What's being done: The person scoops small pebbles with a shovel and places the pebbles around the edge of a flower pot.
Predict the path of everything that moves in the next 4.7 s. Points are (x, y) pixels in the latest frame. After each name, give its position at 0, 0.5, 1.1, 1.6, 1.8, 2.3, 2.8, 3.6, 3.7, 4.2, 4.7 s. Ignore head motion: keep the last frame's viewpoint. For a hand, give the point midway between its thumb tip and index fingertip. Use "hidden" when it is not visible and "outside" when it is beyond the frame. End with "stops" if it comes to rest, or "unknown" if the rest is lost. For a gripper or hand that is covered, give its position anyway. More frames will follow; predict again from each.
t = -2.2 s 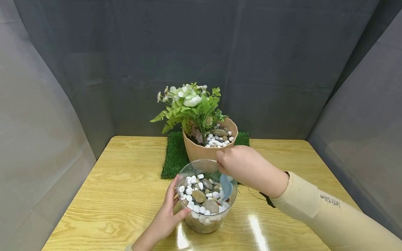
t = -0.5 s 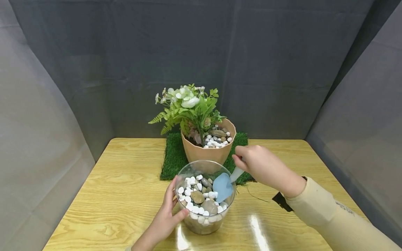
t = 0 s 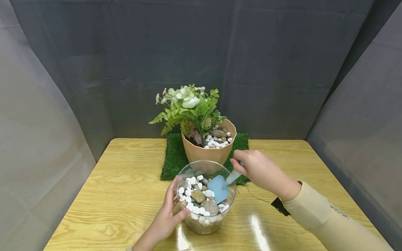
scoopful of white and gray-brown pebbles: hidden hidden hidden hidden hidden hidden (201, 190) (201, 189) (199, 189) (194, 188) (192, 186)
right hand: (242, 163) (244, 163) (249, 163) (249, 168) (245, 172) (244, 172) (247, 171) stops

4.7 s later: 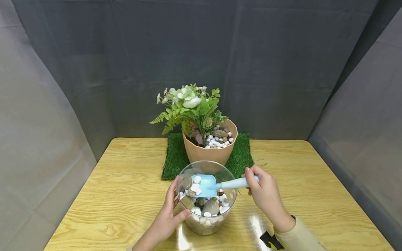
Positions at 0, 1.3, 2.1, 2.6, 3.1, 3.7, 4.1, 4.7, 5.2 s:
light blue plastic shovel: (218, 185) (234, 155) (230, 141) (229, 142) (227, 139) (225, 139) (221, 138) (217, 141) (224, 139)
scoopful of white and gray-brown pebbles: (193, 186) (212, 154) (210, 141) (209, 141) (209, 142) (209, 142) (207, 144) hidden hidden
right hand: (251, 173) (269, 143) (261, 132) (258, 131) (255, 129) (252, 130) (245, 134) (236, 146) (257, 146)

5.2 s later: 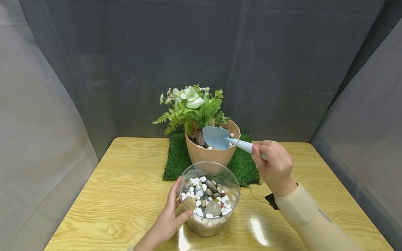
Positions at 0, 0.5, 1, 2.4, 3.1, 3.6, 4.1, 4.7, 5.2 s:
light blue plastic shovel: (227, 140) (226, 166) (225, 187) (227, 185) (223, 182) (228, 197) (229, 191) (228, 186) (228, 184)
right hand: (260, 148) (262, 168) (258, 186) (246, 182) (242, 179) (230, 179) (225, 172) (229, 166) (231, 165)

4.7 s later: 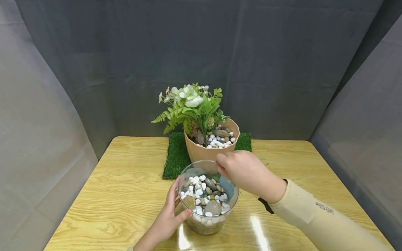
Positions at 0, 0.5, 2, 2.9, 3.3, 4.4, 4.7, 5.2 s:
right hand: (228, 165) (230, 163) (245, 161) (250, 169) (253, 166) (250, 168) stops

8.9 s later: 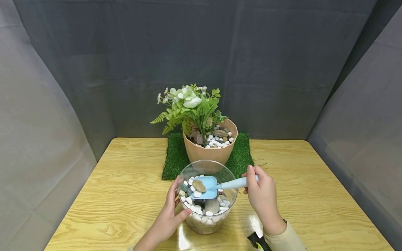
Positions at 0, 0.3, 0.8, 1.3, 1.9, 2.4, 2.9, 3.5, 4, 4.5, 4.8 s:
light blue plastic shovel: (219, 186) (216, 189) (215, 188) (218, 185) (223, 184) (227, 174) (230, 154) (223, 140) stops
scoopful of white, gray and tan pebbles: (197, 188) (194, 190) (194, 188) (196, 185) (201, 182) (205, 174) (207, 153) (202, 139) stops
right hand: (250, 170) (246, 171) (247, 171) (251, 170) (258, 169) (263, 159) (265, 138) (255, 128) (251, 129) stops

